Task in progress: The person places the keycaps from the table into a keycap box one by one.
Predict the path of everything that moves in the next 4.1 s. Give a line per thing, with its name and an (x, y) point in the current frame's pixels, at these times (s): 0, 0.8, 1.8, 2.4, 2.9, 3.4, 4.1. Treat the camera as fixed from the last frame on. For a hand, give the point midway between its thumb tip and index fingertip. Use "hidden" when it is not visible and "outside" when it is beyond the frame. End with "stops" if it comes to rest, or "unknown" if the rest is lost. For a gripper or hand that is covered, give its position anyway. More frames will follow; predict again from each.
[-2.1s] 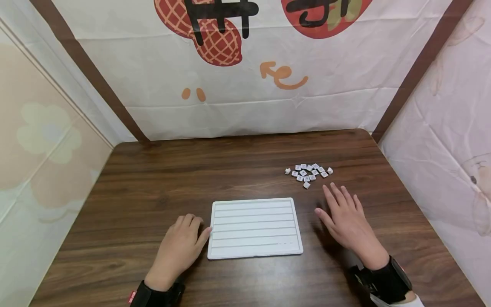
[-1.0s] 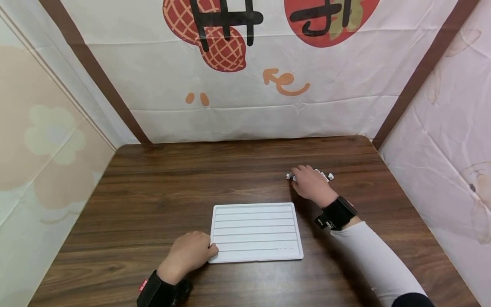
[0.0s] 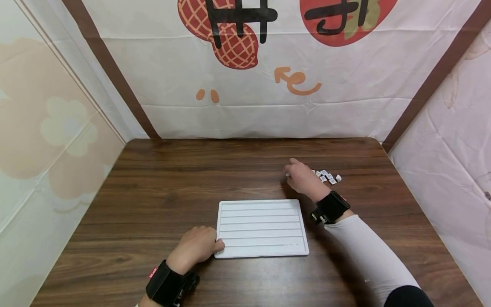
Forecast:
small white keycap: (288, 175) (226, 202) (222, 206) (224, 206) (225, 205) (223, 206) hidden
right hand: (276, 176) (217, 202) (212, 206) stops

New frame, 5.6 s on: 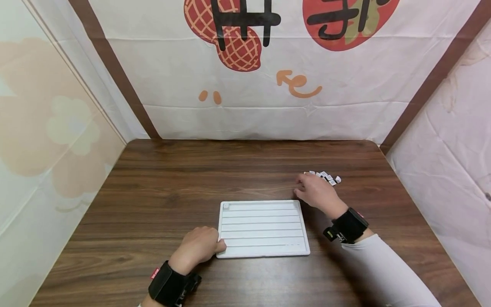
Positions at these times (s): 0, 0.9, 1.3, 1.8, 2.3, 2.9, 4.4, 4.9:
small white keycap: hidden (314, 192) (301, 188) (275, 189) (251, 197) (233, 205) stops
right hand: (286, 187) (304, 192) (291, 189) (264, 190) (241, 197) (224, 206) (228, 202) (259, 190)

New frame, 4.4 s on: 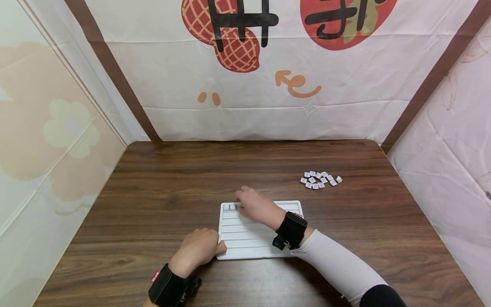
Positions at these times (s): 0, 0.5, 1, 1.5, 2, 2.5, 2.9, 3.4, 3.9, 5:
small white keycap: (321, 185) (321, 185) (320, 185) (320, 185) (321, 185) (321, 185) (321, 186) (322, 185) (318, 185) (292, 188)
right hand: (228, 204) (259, 190) (296, 187) (309, 187) (310, 186) (310, 186) (310, 186) (311, 186) (306, 185) (279, 189)

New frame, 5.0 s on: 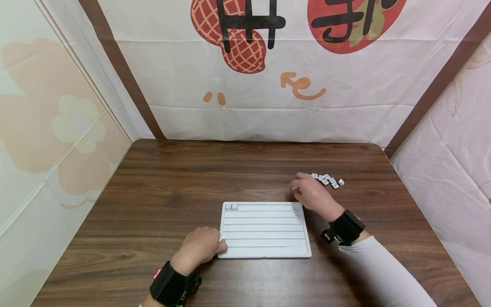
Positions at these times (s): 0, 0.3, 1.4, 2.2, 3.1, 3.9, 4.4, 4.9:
small white keycap: (295, 189) (284, 190) (249, 201) (239, 206) stops
right hand: (281, 190) (272, 192) (238, 202) (230, 206) (230, 207) (237, 202) (259, 196) (280, 192)

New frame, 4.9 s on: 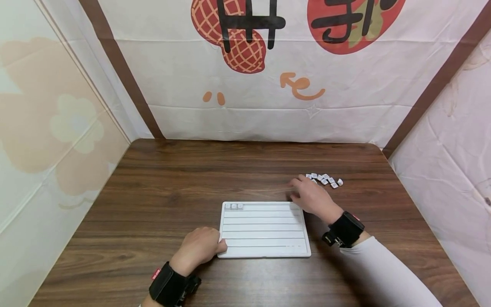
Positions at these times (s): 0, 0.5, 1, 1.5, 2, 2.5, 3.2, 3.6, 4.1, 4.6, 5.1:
small white keycap: (315, 188) (315, 188) (316, 188) (315, 188) (315, 188) (315, 188) (310, 186) (307, 186) (300, 187) (293, 187) (279, 191)
right hand: (280, 191) (300, 190) (303, 190) (303, 189) (304, 188) (304, 188) (298, 185) (296, 188) (288, 189) (279, 190) (266, 193)

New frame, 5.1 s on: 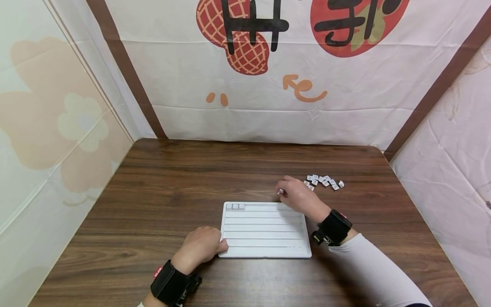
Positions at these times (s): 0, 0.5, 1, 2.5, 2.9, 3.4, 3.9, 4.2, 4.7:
small white keycap: (281, 192) (266, 197) (257, 200) (247, 205) stops
right hand: (267, 194) (254, 199) (245, 203) (237, 207) (236, 206) (236, 207) (242, 203) (252, 200) (270, 196)

